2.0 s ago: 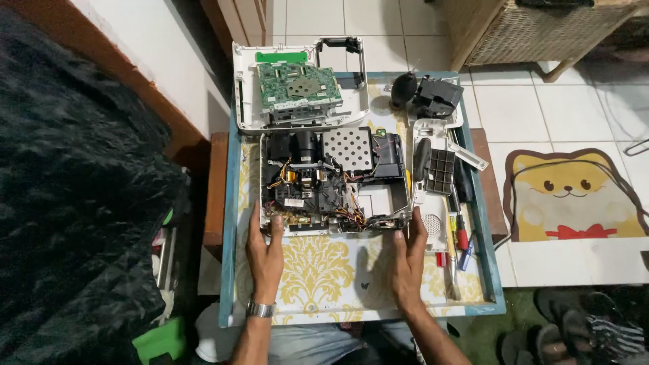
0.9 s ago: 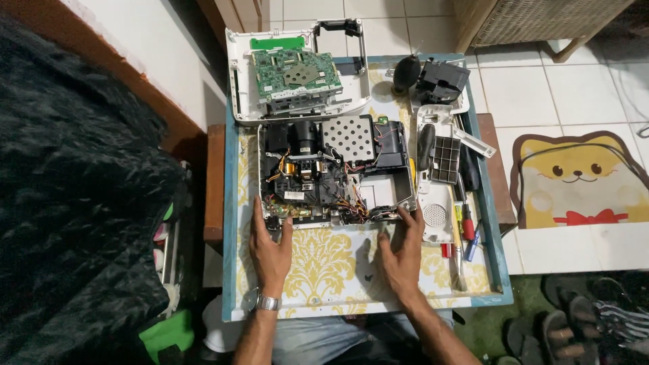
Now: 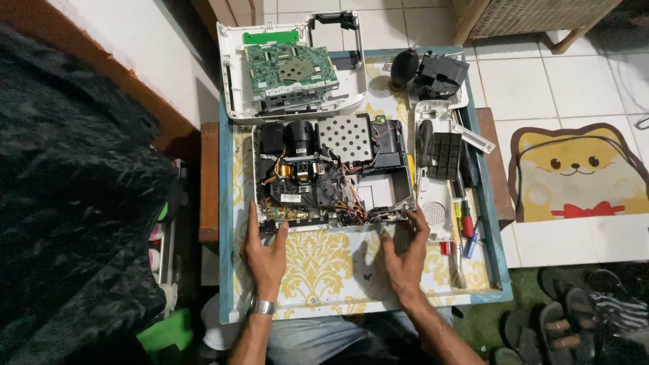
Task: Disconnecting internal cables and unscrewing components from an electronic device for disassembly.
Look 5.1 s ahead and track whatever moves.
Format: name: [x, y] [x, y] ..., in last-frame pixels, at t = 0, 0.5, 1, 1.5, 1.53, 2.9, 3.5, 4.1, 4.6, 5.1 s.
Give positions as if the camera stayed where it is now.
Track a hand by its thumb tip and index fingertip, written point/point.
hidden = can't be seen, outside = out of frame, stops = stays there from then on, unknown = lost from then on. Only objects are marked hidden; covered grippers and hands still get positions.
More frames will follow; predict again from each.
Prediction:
bundle of black and coloured wires: [374, 213] [374, 213] [374, 213] [374, 213] [374, 213] [364, 214] [355, 221] [354, 222] [366, 219] [348, 220]
left hand: [286, 224]/[253, 202] [282, 224]/[250, 202] [283, 224]/[251, 202] [285, 224]/[247, 203] [285, 224]/[247, 204] [360, 220]/[361, 213] [357, 237]/[354, 239] [344, 225]/[345, 227] [345, 236]/[342, 240] [371, 252]/[364, 253]
right hand: [382, 235]/[407, 213] [384, 234]/[409, 216] [387, 233]/[411, 214] [377, 240]/[388, 222] [372, 240]/[385, 223] [371, 222]/[370, 211] [361, 233]/[359, 220] [355, 234]/[360, 232] [373, 211]/[372, 210] [348, 226]/[353, 236]

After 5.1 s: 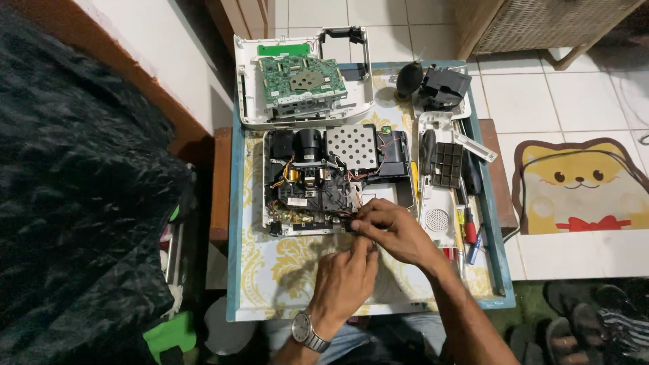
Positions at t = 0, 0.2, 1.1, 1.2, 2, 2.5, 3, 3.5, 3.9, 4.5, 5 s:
bundle of black and coloured wires: [354, 219] [356, 216] [375, 219] [372, 219] [360, 221] [364, 219] [370, 219] [370, 219] [363, 218] [367, 223] [366, 223]
thin red and white wire: hidden hidden [353, 237] [361, 244] [346, 244] hidden hidden hidden [356, 256] stops
left hand: [374, 253]/[368, 253] [357, 235]/[358, 223] [343, 245]/[345, 245] [358, 257]/[357, 257] [342, 229]/[343, 219] [355, 226]/[361, 221] [340, 237]/[337, 213] [324, 247]/[325, 230] [327, 241]/[333, 219] [357, 230]/[357, 226] [360, 230]/[357, 233]
right hand: [354, 226]/[357, 237] [363, 223]/[359, 239] [390, 200]/[384, 202] [383, 199]/[375, 198] [362, 229]/[347, 214] [366, 223]/[365, 216] [382, 207]/[378, 206] [381, 208]/[379, 207] [370, 220]/[369, 215] [378, 223]/[373, 215] [375, 227]/[377, 227]

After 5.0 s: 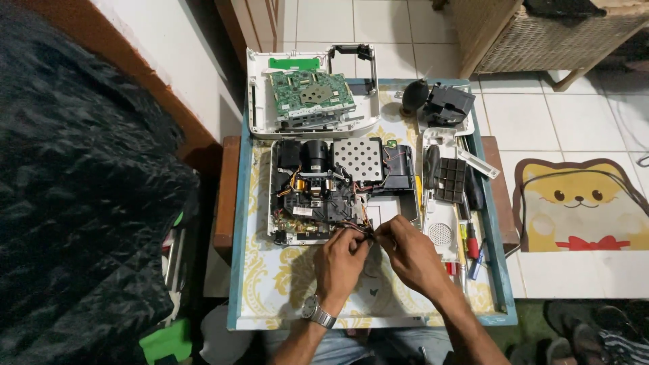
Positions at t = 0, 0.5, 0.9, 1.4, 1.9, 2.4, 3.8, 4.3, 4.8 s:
left hand: [364, 241]/[361, 244] [365, 243]/[361, 235] [361, 247]/[363, 232] [357, 242]/[361, 238] [354, 238]/[361, 230] [346, 245]/[354, 240] [313, 239]/[317, 223] [333, 264]/[335, 251] [342, 267]/[341, 255]
right hand: [379, 239]/[382, 239] [378, 239]/[378, 233] [364, 244]/[366, 248] [388, 261]/[384, 257] [385, 259]/[379, 252] [362, 226]/[368, 234] [415, 229]/[420, 200] [433, 248]/[435, 245] [423, 208]/[428, 208]

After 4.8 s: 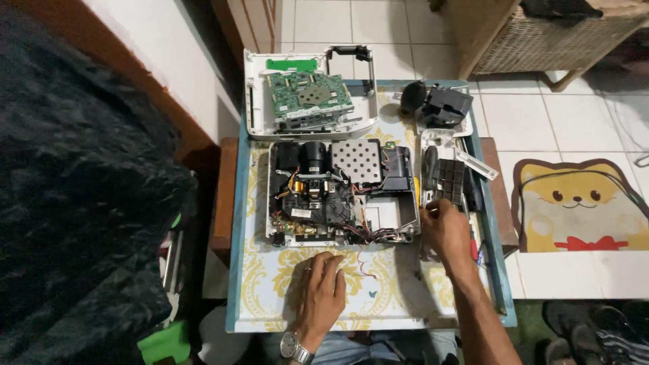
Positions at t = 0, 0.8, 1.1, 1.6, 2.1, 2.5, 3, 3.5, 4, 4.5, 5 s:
black-handled screwdriver: [429, 191] [363, 191] [334, 201] [310, 204] [311, 207] [304, 208] [306, 208] [306, 208] [311, 200] [305, 204] [322, 196]
left hand: [342, 270]/[341, 258] [333, 269]/[334, 263] [330, 266]/[332, 260] [319, 259]/[320, 261] [314, 224]/[317, 220] [316, 220]/[316, 221] [315, 220]/[312, 225] [312, 220]/[316, 219] [319, 210]/[313, 211] [319, 222]/[305, 215] [304, 228]/[304, 218]
right hand: [423, 210]/[428, 211] [351, 207]/[347, 201] [330, 215]/[330, 211] [315, 218]/[314, 213] [302, 218]/[310, 203] [309, 189]/[289, 179] [321, 196]/[291, 186] [334, 164]/[290, 209] [294, 214]/[297, 210] [301, 217]/[298, 207] [315, 209]/[307, 183]

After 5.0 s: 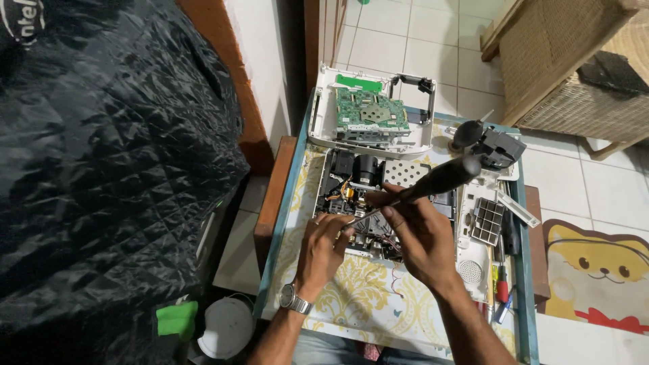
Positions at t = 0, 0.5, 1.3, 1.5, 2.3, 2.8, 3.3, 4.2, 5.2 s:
black-handled screwdriver: [403, 197] [441, 178] [438, 167] [440, 175] [425, 191] [415, 195] [422, 189] [430, 185] [427, 190]
left hand: [350, 231]/[353, 221] [311, 174]/[308, 172] [318, 165]/[318, 167] [333, 182]/[332, 178] [335, 162]/[324, 160] [400, 214]/[404, 212] [400, 205]/[406, 204] [404, 203]/[411, 203] [412, 202]/[417, 207]
right hand: [383, 210]/[381, 185] [416, 188]/[418, 168] [421, 171]/[426, 160] [428, 178]/[432, 169] [416, 194]/[418, 187] [416, 198]/[413, 194] [415, 194]/[411, 176] [465, 140]/[447, 157] [457, 162]/[430, 183]

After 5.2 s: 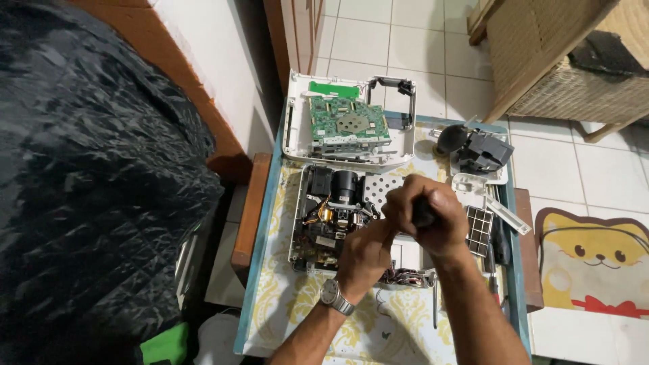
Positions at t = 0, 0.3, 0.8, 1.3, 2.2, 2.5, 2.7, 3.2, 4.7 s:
black-handled screwdriver: [405, 221] [399, 222] [406, 228] [398, 212] [400, 223] [399, 218] [401, 228] [419, 223] [425, 210]
left hand: [392, 229]/[398, 233] [394, 228]/[395, 232] [395, 223]/[390, 232] [390, 228]/[383, 229] [387, 233]/[380, 233] [382, 234]/[380, 237] [387, 231]/[379, 238] [356, 231]/[362, 237] [295, 171]/[287, 172]
right hand: [431, 199]/[405, 219] [447, 210]/[407, 200] [464, 208]/[405, 223] [383, 232]/[395, 213] [391, 233]/[391, 224] [383, 234]/[383, 221] [380, 235]/[383, 227] [408, 232]/[409, 201] [399, 214]/[400, 199]

